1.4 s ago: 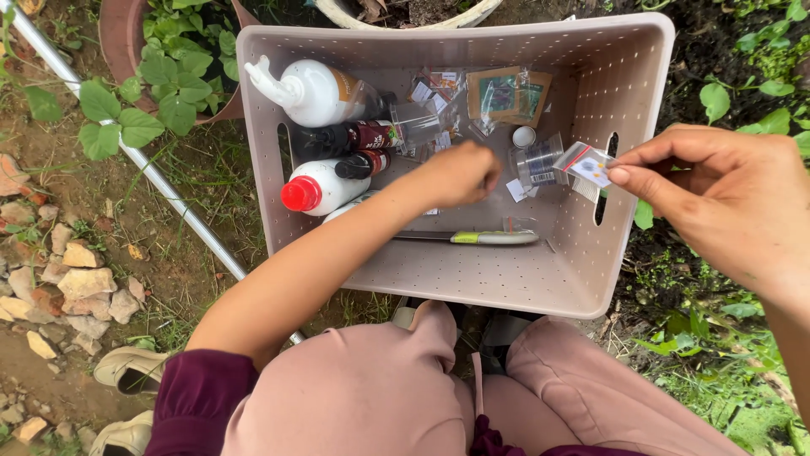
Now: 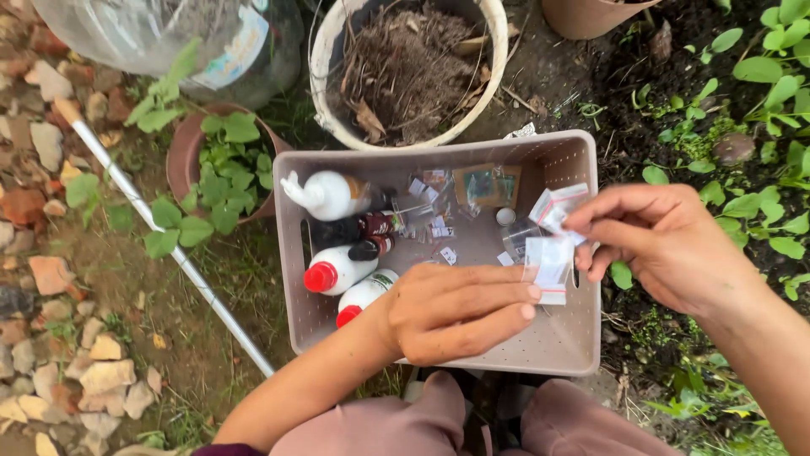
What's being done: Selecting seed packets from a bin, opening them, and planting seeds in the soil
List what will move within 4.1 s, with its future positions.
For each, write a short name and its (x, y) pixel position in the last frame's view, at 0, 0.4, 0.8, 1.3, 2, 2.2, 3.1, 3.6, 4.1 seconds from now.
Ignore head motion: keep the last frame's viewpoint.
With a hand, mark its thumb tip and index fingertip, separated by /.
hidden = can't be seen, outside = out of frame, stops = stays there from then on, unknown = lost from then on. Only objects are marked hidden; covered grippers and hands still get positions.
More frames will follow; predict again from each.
small zip seed packets with printed labels: (559, 210) (576, 243) (593, 222) (593, 234) (570, 257) (568, 251) (556, 234) (547, 240) (544, 248)
small zip seed packet with white label: (548, 269) (570, 289) (560, 246) (559, 244) (551, 268) (554, 256) (545, 235) hidden hidden
left hand: (518, 316)/(526, 314) (523, 316)/(533, 316) (552, 288)/(514, 224) (539, 252)/(522, 214) (547, 252)/(548, 219) (526, 237)/(537, 215) (522, 238)/(523, 210) (522, 235)/(529, 214) (523, 235)/(531, 231)
right hand: (581, 233)/(565, 224) (609, 275)/(581, 259) (602, 243)/(592, 234) (609, 259)/(595, 254) (588, 274)/(574, 264) (589, 265)/(578, 261) (576, 246)/(567, 241) (562, 262)/(561, 251) (561, 264)/(559, 260)

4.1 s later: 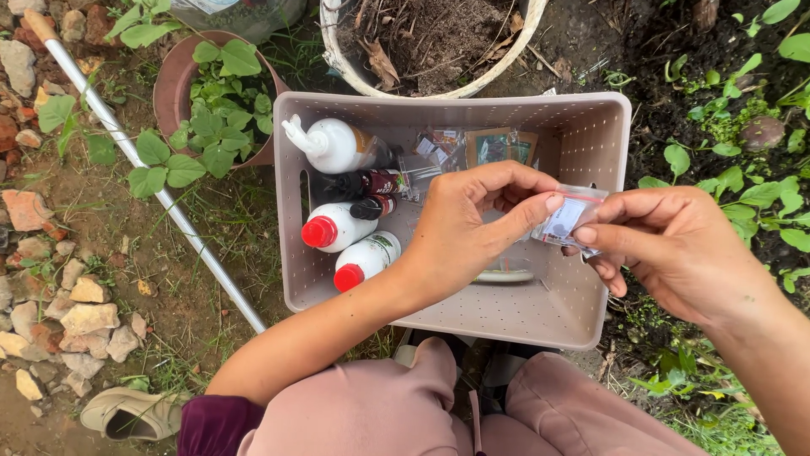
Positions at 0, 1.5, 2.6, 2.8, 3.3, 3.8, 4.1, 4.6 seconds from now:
small zip seed packets with printed labels: (570, 218) (638, 192) (627, 218) (625, 216) (626, 222) (628, 216) (624, 218) (623, 220)
clear zip packet of dark seeds: hidden hidden (545, 201) (548, 189) (575, 211) (582, 281) (585, 291) (584, 278)
left hand: (555, 201)/(563, 198) (490, 190)/(498, 188) (537, 204)/(589, 207) (536, 200)/(580, 180) (560, 239)/(545, 213) (553, 281)/(567, 284) (543, 303)/(560, 302) (547, 301)/(561, 290)
right hand: (582, 237)/(580, 233) (651, 200)/(659, 193) (653, 227)/(645, 213) (651, 227)/(643, 212) (652, 231)/(644, 217) (643, 234)/(637, 220) (638, 236)/(630, 220) (627, 247)/(621, 233)

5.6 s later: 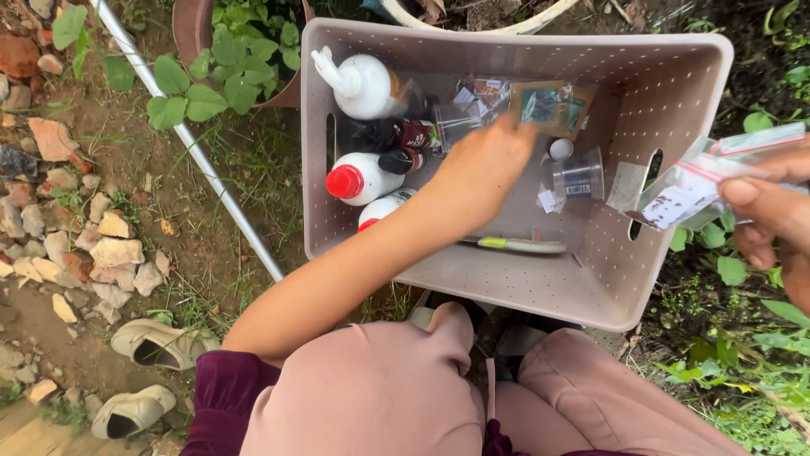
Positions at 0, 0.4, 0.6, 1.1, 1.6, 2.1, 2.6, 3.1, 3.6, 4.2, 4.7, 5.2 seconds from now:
small zip seed packets with printed labels: (734, 155) (720, 159) (725, 164) (745, 162) (761, 159) (770, 163) (738, 172) (728, 171) (727, 173) (730, 176) (732, 178) (655, 195)
clear zip packet of dark seeds: (680, 196) (664, 200) (667, 202) (689, 202) (703, 204) (723, 212) (694, 223) (685, 222) (686, 219) (687, 220) (688, 222) hidden
bunch of barcoded zip seed packets: hidden hidden hidden (588, 198) (625, 177) (617, 182) (603, 183) (600, 183) (581, 232) (588, 242) (586, 242) (565, 256)
left hand: (478, 168)/(517, 147) (456, 178)/(445, 176) (452, 188)/(447, 186) (602, 207)/(566, 187) (602, 216)/(673, 139) (608, 212)/(654, 162) (602, 215)/(623, 179) (610, 213)/(638, 181) (601, 274)/(611, 252) (584, 255)/(639, 255) (583, 234)/(656, 247) (552, 240)/(551, 264)
right hand: (732, 191)/(746, 178) (724, 195)/(740, 179) (729, 199)/(744, 187) (744, 197)/(755, 186) (763, 199)/(767, 187) (781, 204)/(796, 187) (745, 214)/(757, 200) (735, 210)/(742, 197) (733, 209)/(746, 200) (735, 210)/(746, 200) (735, 213)/(744, 200) (641, 232)/(634, 213)

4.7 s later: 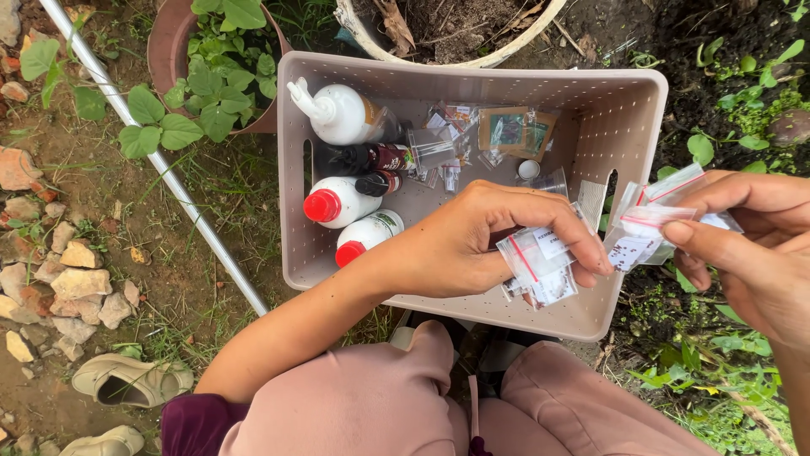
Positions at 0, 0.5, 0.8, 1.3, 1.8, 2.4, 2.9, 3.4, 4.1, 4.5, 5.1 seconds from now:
small zip seed packets with printed labels: (668, 199) (605, 216) (588, 213) (588, 213) (579, 209) (568, 207) (582, 204) (547, 216) (557, 194) (560, 218) hidden
clear zip packet of dark seeds: (635, 239) hidden hidden hidden hidden hidden hidden hidden (568, 211) (566, 234) (555, 220)
bunch of barcoded zip seed packets: (540, 263) (518, 278) (503, 290) (501, 290) (498, 285) (490, 282) (531, 248) (518, 202) (509, 188) hidden hidden
left hand: (537, 256)/(599, 266) (501, 265)/(509, 285) (483, 284)/(495, 300) (484, 266)/(517, 323) (505, 293)/(525, 320) (512, 317)/(505, 312) (551, 237)/(556, 247) (501, 197)/(505, 204) (508, 226)/(536, 178) (558, 245)/(590, 184) (570, 250)/(584, 198)
right hand: (674, 230)/(680, 219) (595, 250)/(588, 233) (584, 244)/(583, 237) (581, 243)/(585, 241) (574, 243)/(575, 236) (560, 232)/(560, 232) (563, 230)/(564, 224) (536, 235)/(542, 235) (573, 212)/(568, 220) (571, 232)/(548, 222) (544, 237)/(529, 215)

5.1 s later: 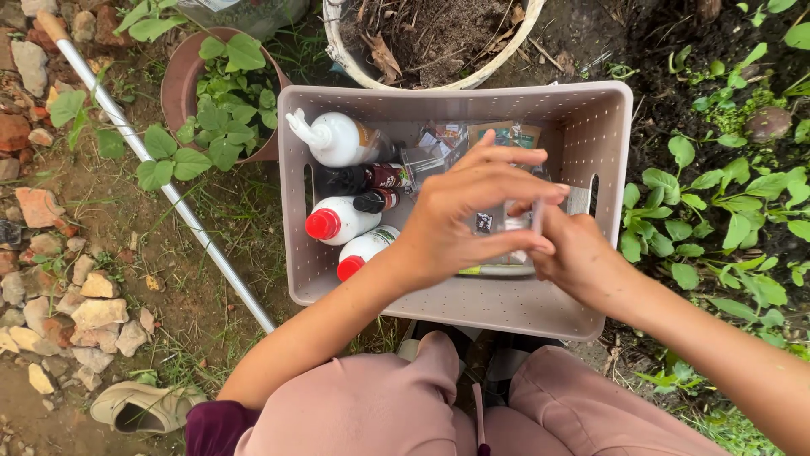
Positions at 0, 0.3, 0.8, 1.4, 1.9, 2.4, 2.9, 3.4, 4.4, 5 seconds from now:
clear zip packet of dark seeds: (538, 222) (556, 220) (597, 228) (618, 229) (616, 229) (585, 195) (607, 213) (604, 207) (628, 229) (624, 233)
left hand: (548, 247)/(554, 198) (552, 226)/(569, 186) (579, 272)/(576, 188) (572, 253)/(571, 205) (561, 257)/(567, 202) (545, 206)/(547, 177) (559, 228)/(558, 189) (551, 216)/(549, 184) (576, 233)/(552, 199) (575, 251)/(563, 207)
right hand: (534, 241)/(518, 220) (541, 228)/(529, 215) (649, 224)/(639, 210) (681, 229)/(672, 215) (676, 226)/(664, 216) (611, 208)/(619, 201) (645, 214)/(642, 204) (648, 222)/(650, 206) (671, 233)/(656, 238) (662, 244)/(660, 231)

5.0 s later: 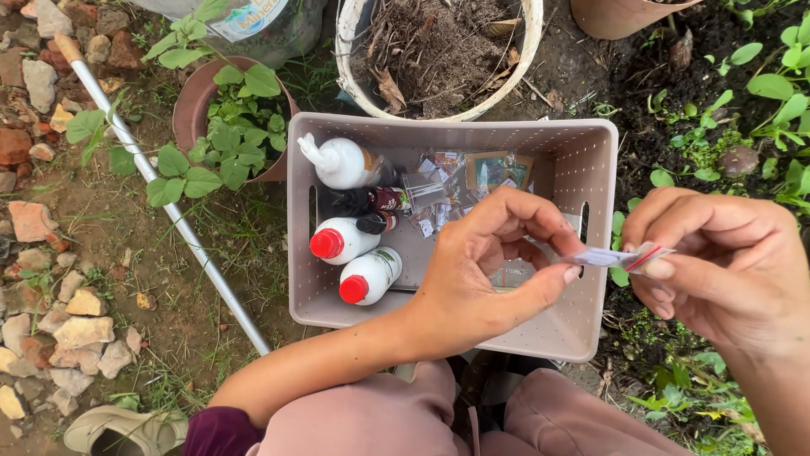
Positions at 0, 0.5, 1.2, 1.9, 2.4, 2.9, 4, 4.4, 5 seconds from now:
clear zip packet of dark seeds: (614, 258) (601, 235) (559, 218) (551, 227) (586, 244) (596, 237) (618, 217) (622, 223) (653, 221)
left hand: (571, 274)/(559, 233) (567, 255)/(550, 207) (546, 240)/(549, 233) (534, 249)/(532, 258) (557, 238)/(544, 248) (575, 232)/(561, 246) (618, 231)/(612, 222) (616, 243)/(603, 222) (630, 243)/(646, 209)
right hand: (649, 268)/(646, 257) (632, 266)/(634, 251) (548, 244)/(551, 244) (552, 244)/(557, 250) (579, 283)/(576, 222) (584, 258)/(580, 222) (597, 232)/(603, 198) (601, 236)/(603, 203) (626, 230)/(649, 192)

